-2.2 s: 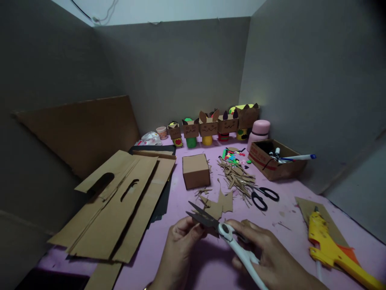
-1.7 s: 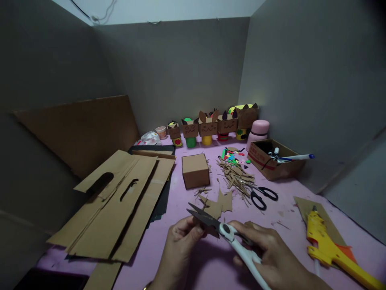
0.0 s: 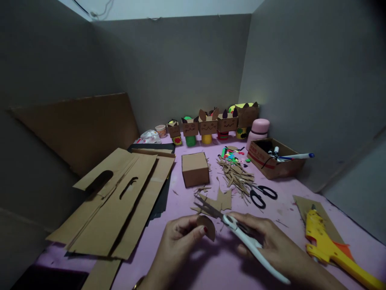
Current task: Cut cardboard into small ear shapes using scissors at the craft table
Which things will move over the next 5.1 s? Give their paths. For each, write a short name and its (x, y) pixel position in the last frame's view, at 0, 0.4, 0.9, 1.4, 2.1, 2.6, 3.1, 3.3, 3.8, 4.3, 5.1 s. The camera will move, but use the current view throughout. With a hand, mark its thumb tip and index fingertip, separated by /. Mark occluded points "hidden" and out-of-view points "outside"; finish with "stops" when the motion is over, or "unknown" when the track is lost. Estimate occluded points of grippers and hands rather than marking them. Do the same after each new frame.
white-handled scissors: (232, 223) (231, 230) (235, 221) (230, 227) (230, 226) (229, 224) (229, 224) (228, 224) (230, 218) (232, 221) (231, 231)
small pointed cardboard ear piece: (207, 227) (207, 231) (206, 227) (206, 231) (207, 233) (205, 230) (205, 229) (204, 226) (224, 250) (226, 249) (204, 236)
left hand: (207, 227)/(212, 240) (205, 229)/(209, 240) (206, 226)/(208, 241) (203, 233)/(207, 240) (205, 235)/(208, 242) (204, 227)/(205, 238) (203, 229)/(206, 239) (204, 226)/(206, 239) (224, 245)/(221, 250) (227, 238)/(228, 241) (205, 231)/(208, 237)
right hand: (239, 251)/(222, 218) (242, 257)/(223, 233) (241, 248)/(226, 227) (239, 251)/(221, 227) (249, 244)/(225, 218) (239, 246)/(223, 217) (241, 241)/(223, 220) (237, 247)/(223, 230) (223, 249)/(215, 212) (224, 246)/(220, 212) (239, 256)/(223, 224)

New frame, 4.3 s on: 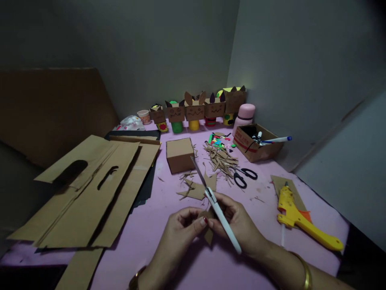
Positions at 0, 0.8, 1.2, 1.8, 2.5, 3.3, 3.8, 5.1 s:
white-handled scissors: (214, 203) (212, 212) (212, 213) (213, 214) (212, 213) (228, 182) (223, 183) (228, 187)
small pointed cardboard ear piece: (208, 228) (186, 220) (188, 219) (187, 221) (185, 216) (182, 210) (179, 204) (195, 202)
left hand: (209, 218)/(210, 221) (188, 214)/(190, 219) (188, 212)/(190, 223) (188, 215)/(193, 222) (184, 210)/(188, 222) (183, 199)/(183, 200) (178, 196)/(175, 196) (197, 211)/(195, 212)
right hand: (206, 226)/(203, 195) (220, 233)/(206, 207) (219, 233)/(205, 214) (223, 228)/(206, 208) (217, 232)/(203, 211) (236, 192)/(231, 177) (233, 195)/(228, 185) (195, 201)/(193, 208)

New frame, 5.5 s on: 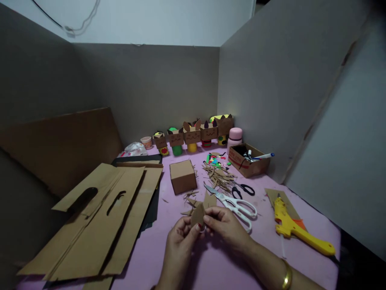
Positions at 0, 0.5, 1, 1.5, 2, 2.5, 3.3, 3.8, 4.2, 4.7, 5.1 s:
small pointed cardboard ear piece: (198, 216) (197, 216) (198, 216) (199, 216) (193, 214) (195, 216) (190, 215) (190, 215) (188, 216) (185, 217) (182, 217)
leaf-shaped cardboard ear piece: hidden (201, 217) (200, 215) (202, 215) (210, 205) (202, 214) (202, 210) (202, 210) (202, 212) (201, 214) (198, 213)
left hand: (202, 224)/(202, 226) (199, 221)/(192, 205) (204, 229)/(195, 207) (205, 228)/(202, 213) (200, 221)/(198, 220) (202, 223)/(202, 226) (196, 216)/(198, 222) (197, 220)/(196, 219) (198, 222)/(198, 219) (199, 222)/(197, 219) (197, 220)/(195, 221)
right hand: (202, 217)/(198, 222) (201, 215)/(198, 219) (200, 215)/(198, 220) (202, 214)/(198, 226) (212, 200)/(212, 206) (202, 212)/(198, 212) (203, 213)/(200, 214) (204, 214)/(202, 213) (201, 216)/(202, 216) (199, 218)/(204, 222) (204, 208)/(202, 219)

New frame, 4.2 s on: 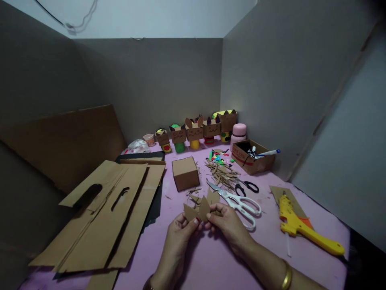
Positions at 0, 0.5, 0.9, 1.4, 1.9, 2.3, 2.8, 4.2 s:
small pointed cardboard ear piece: (191, 213) (188, 214) (185, 214) (183, 214) (186, 213) (187, 214) (190, 216) (164, 213)
leaf-shaped cardboard ear piece: (204, 209) (203, 211) (201, 210) (200, 209) (203, 207) (202, 210) (202, 214) (177, 205)
left hand: (201, 219)/(201, 216) (202, 219)/(200, 216) (200, 216)/(198, 217) (199, 217)/(196, 221) (196, 212)/(200, 216) (195, 211)/(199, 216) (204, 220)/(203, 226) (179, 210)/(174, 207)
right hand: (204, 213)/(204, 213) (202, 216)/(207, 218) (207, 205)/(205, 216) (200, 219)/(205, 228) (204, 210)/(207, 223) (204, 213)/(208, 224) (206, 211)/(209, 220) (235, 206)/(229, 194)

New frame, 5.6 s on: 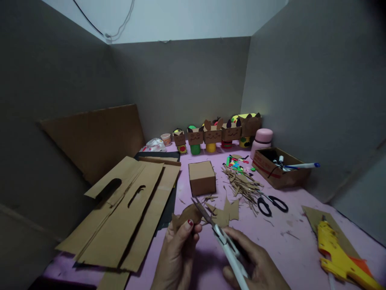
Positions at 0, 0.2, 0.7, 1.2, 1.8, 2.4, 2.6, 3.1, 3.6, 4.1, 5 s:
white-handled scissors: (222, 237) (222, 236) (222, 236) (223, 236) (225, 235) (225, 231) (225, 230) (226, 230) (231, 224) (226, 227) (226, 229)
left hand: (195, 222)/(186, 217) (196, 222)/(187, 219) (197, 223)/(188, 218) (197, 223)/(190, 217) (193, 222)/(188, 216) (197, 219)/(192, 217) (196, 218)/(192, 218) (196, 218)/(191, 218) (196, 216)/(191, 212) (196, 217)/(192, 218) (197, 215)/(192, 217)
right hand: (226, 275)/(214, 232) (226, 275)/(215, 232) (226, 275)/(215, 232) (228, 276)/(218, 232) (228, 266)/(221, 232) (231, 262)/(222, 226) (233, 261)/(223, 225) (234, 261)/(223, 226) (232, 249)/(226, 221) (235, 254)/(225, 222) (234, 258)/(223, 227)

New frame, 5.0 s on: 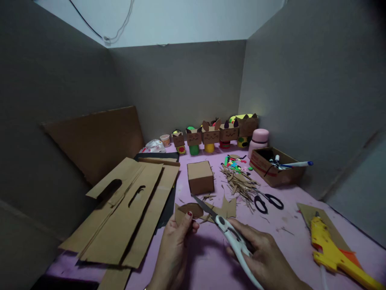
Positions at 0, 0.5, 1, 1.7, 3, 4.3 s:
white-handled scissors: (223, 225) (243, 210) (255, 216) stops
small pointed cardboard ear piece: (179, 213) (190, 218) (210, 227) (208, 223) (214, 233) (212, 234)
leaf-shaped cardboard ear piece: (191, 209) (203, 217) (226, 226) (226, 221) (227, 232) (222, 233)
left hand: (195, 212)/(191, 214) (204, 217)/(204, 219) (217, 225)/(223, 229) (217, 229)/(216, 215) (219, 242)/(222, 242) (219, 242)/(221, 244)
right hand: (231, 253)/(221, 224) (253, 223)/(248, 207) (226, 229)/(225, 236) (228, 228)/(225, 227) (233, 240)/(232, 244) (227, 237)/(222, 240)

